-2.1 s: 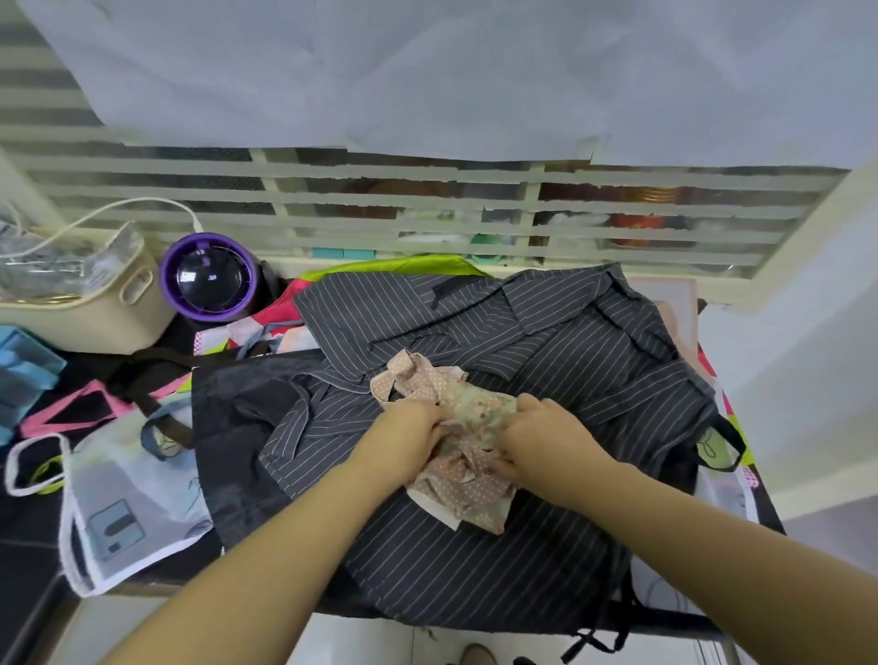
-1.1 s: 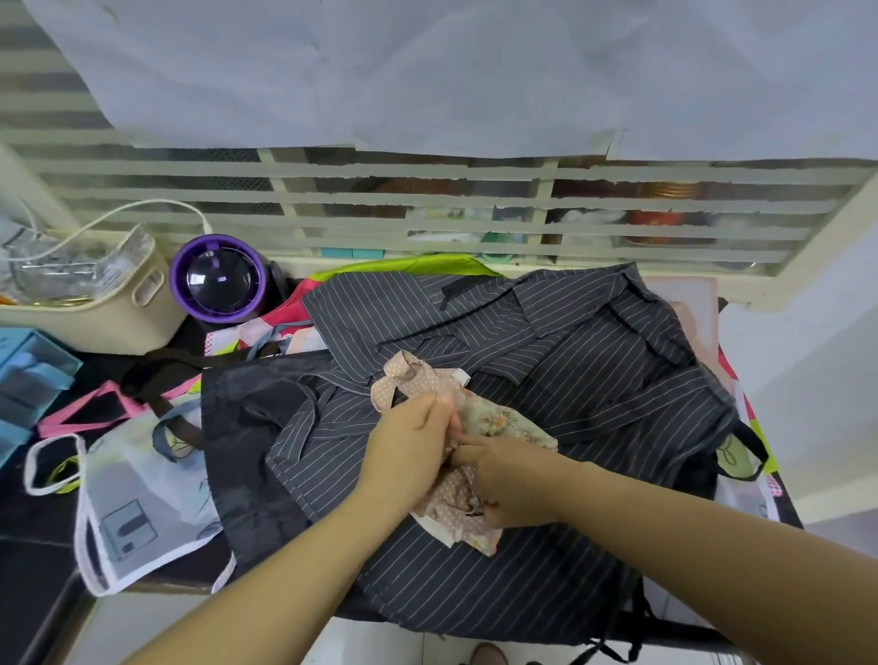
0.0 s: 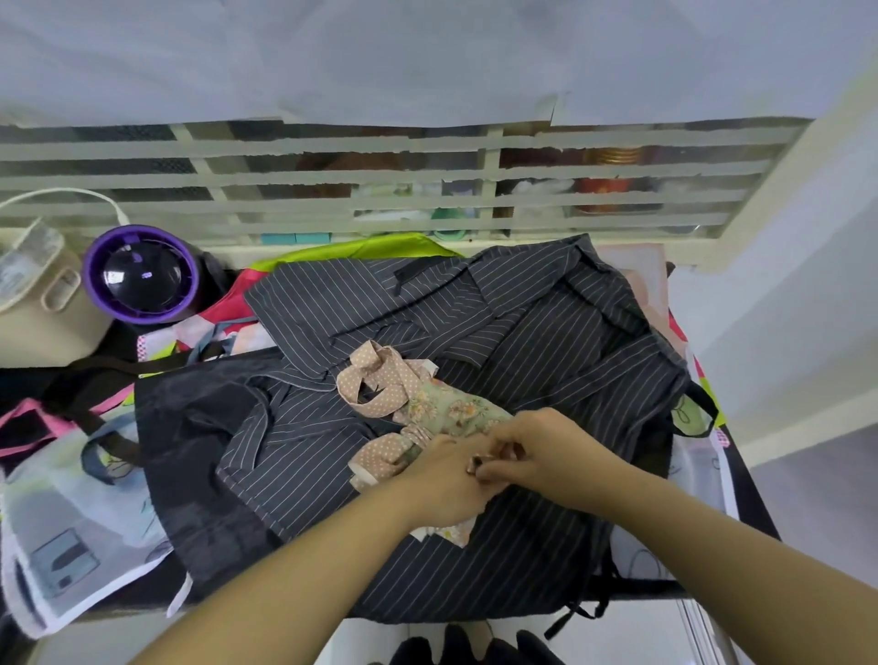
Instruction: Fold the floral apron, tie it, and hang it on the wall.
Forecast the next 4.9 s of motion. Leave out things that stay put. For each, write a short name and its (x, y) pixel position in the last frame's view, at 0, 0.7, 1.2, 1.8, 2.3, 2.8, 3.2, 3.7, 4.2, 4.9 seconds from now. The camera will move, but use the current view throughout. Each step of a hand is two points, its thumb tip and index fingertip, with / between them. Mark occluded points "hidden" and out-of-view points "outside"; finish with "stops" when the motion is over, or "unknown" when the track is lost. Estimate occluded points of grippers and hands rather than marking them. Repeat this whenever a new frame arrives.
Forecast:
floral apron with pink dotted trim: (418, 422) (441, 468) (358, 456) (342, 402) (340, 401) (357, 406) (358, 422) (364, 405) (345, 403) (358, 409)
left hand: (509, 465)/(519, 466) (500, 435)/(488, 454) (406, 445)/(437, 430) (379, 441)/(380, 432) (368, 446)/(374, 428) (363, 437)/(352, 436) (341, 438)/(327, 455) (356, 385)/(344, 421) (324, 371)/(337, 386) (354, 380)/(366, 414)
right hand: (470, 468)/(486, 471) (504, 467)/(508, 465) (378, 473)/(378, 461) (380, 414)/(370, 429) (367, 417)/(354, 429) (384, 423)/(394, 451) (434, 411)/(436, 441) (419, 387)/(396, 388) (368, 405)/(367, 427) (386, 418)/(380, 442)

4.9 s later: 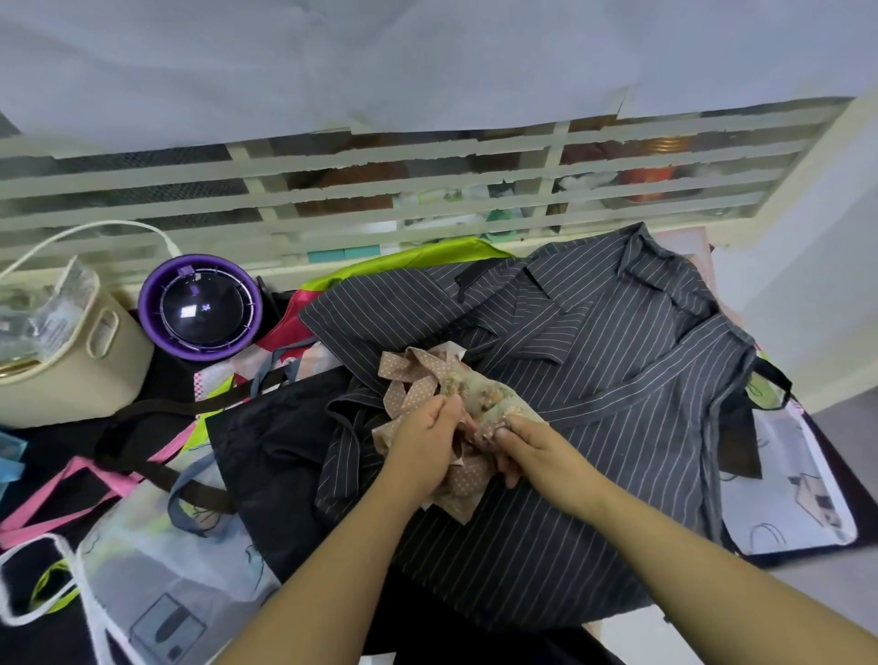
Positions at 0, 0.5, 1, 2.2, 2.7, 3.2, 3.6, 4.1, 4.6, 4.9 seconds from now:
floral apron with pink dotted trim: (464, 422) (459, 427) (471, 425) (482, 430) (466, 436) (512, 309) (528, 275) (562, 200) (595, 159) (646, 110)
left hand: (456, 393)/(470, 426) (449, 396)/(469, 411) (487, 405)/(492, 398) (472, 462)/(485, 457) (442, 424)/(437, 419) (420, 283)/(428, 258) outside (428, 28)/(390, 133) outside outside
right hand: (493, 429)/(496, 453) (504, 425)/(492, 443) (493, 410)/(485, 407) (556, 415)/(549, 409) (504, 435)/(526, 427) (543, 315)/(528, 299) (551, 275)/(530, 263) (623, 182)/(613, 180) (629, 174)/(692, 139) (688, 132)/(773, 102)

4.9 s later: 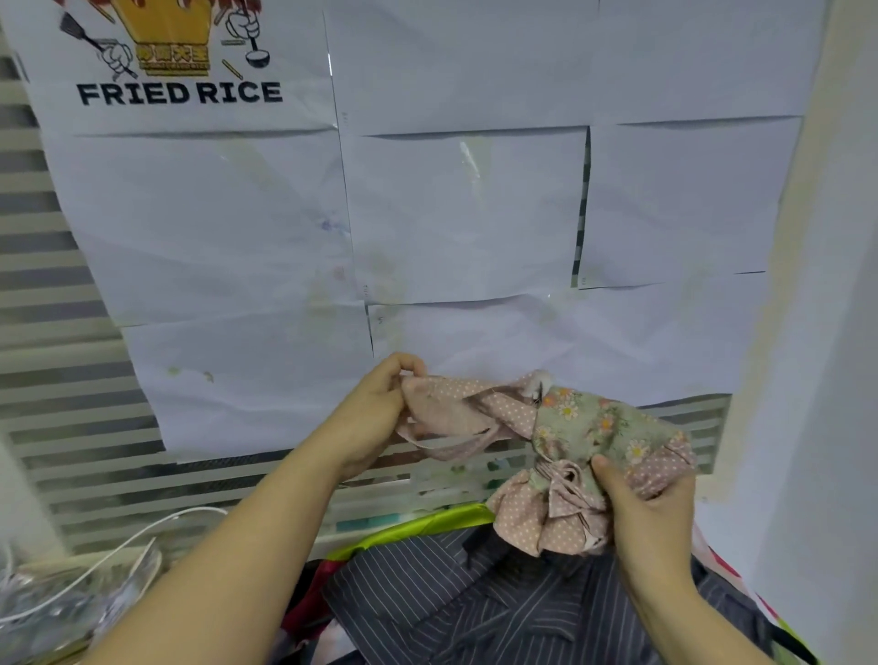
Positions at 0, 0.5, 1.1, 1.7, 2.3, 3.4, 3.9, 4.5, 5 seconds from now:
floral apron with pink dotted trim: (560, 452) (561, 435) (563, 451) (579, 444) (577, 446) (459, 438) (586, 148) outside outside
left hand: (422, 389)/(431, 382) (462, 423)/(466, 430) (434, 366)/(478, 354) (463, 405)/(451, 302) (425, 459)/(397, 462) (502, 249)/(529, 219) outside outside outside
right hand: (591, 458)/(637, 439) (591, 433)/(638, 397) (592, 443)/(625, 412) (601, 446)/(583, 410) (617, 466)/(576, 432) (481, 272)/(498, 191) outside outside outside

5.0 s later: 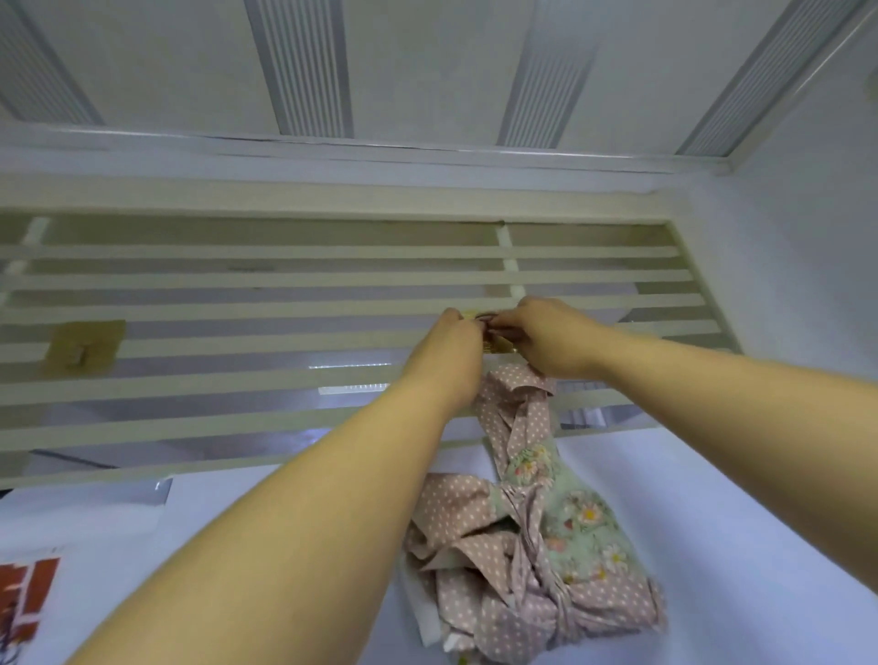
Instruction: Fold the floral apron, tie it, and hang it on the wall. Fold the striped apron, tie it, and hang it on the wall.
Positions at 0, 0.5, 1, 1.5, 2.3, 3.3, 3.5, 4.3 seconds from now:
floral apron with pink dotted trim: (528, 521) (544, 582) (547, 639) stops
left hand: (470, 353)/(482, 334) (494, 429)/(505, 419) unknown
right hand: (516, 335)/(480, 325) (507, 389)/(493, 368) unknown

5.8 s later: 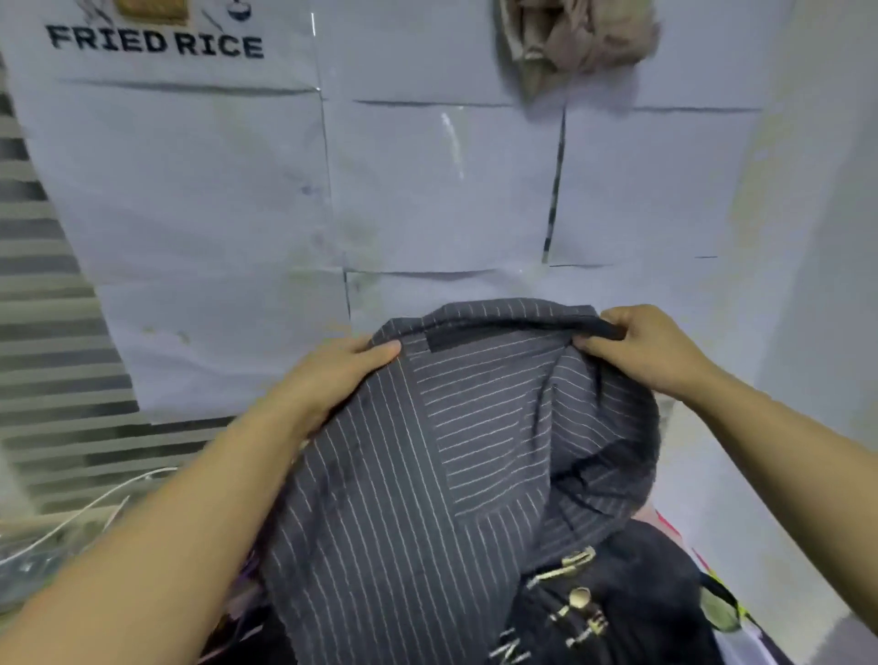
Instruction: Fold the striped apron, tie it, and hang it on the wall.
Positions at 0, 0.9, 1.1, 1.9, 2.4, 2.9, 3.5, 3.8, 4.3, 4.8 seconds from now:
dark pinstriped coffee apron: (460, 480) (527, 442) (512, 442) (507, 443) (498, 441) (514, 460) (497, 481) (510, 474) (513, 458) (554, 469)
left hand: (399, 345)/(401, 362) (344, 305)/(355, 292) (339, 288)/(350, 287) (343, 321)/(349, 320) (289, 307)/(301, 294) (352, 366)/(314, 396) (415, 405)/(407, 361) (356, 422)/(357, 377) (334, 347)/(341, 326) (268, 256)/(295, 248)
right hand: (575, 339)/(590, 351) (609, 337)/(649, 329) (603, 340)/(662, 336) (606, 311)/(656, 311) (625, 298)/(635, 296) (654, 303)/(659, 314) (480, 314)/(490, 321) (505, 297)/(514, 309) (535, 256)/(549, 270) (616, 252)/(668, 268)

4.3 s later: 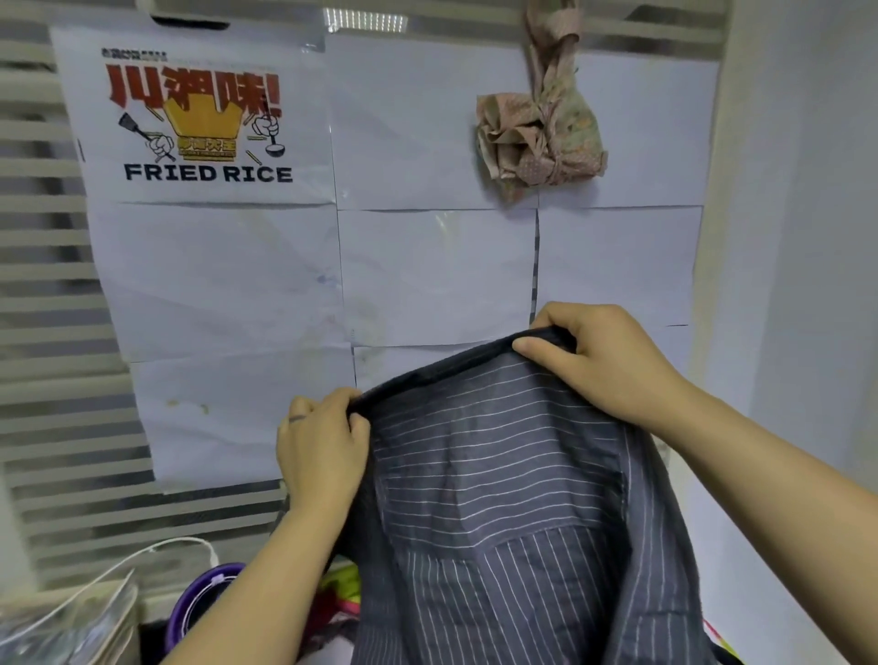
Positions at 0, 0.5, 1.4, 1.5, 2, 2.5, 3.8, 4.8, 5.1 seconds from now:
dark pinstriped coffee apron: (508, 514) (540, 521) outside (514, 662) (505, 495) outside outside outside outside
left hand: (346, 415)/(352, 396) (297, 340)/(319, 332) (220, 493)/(240, 479) (243, 483)/(255, 458) (241, 356)/(258, 349) outside (368, 663)/outside (404, 550)/(415, 535) (396, 633)/(401, 611)
right hand: (515, 338)/(528, 349) (572, 340)/(615, 350) (687, 488)/(717, 504) (687, 453)/(692, 463) (683, 363)/(667, 365) outside (525, 651)/(542, 633) (546, 554)/(552, 565) (516, 593)/(541, 573)

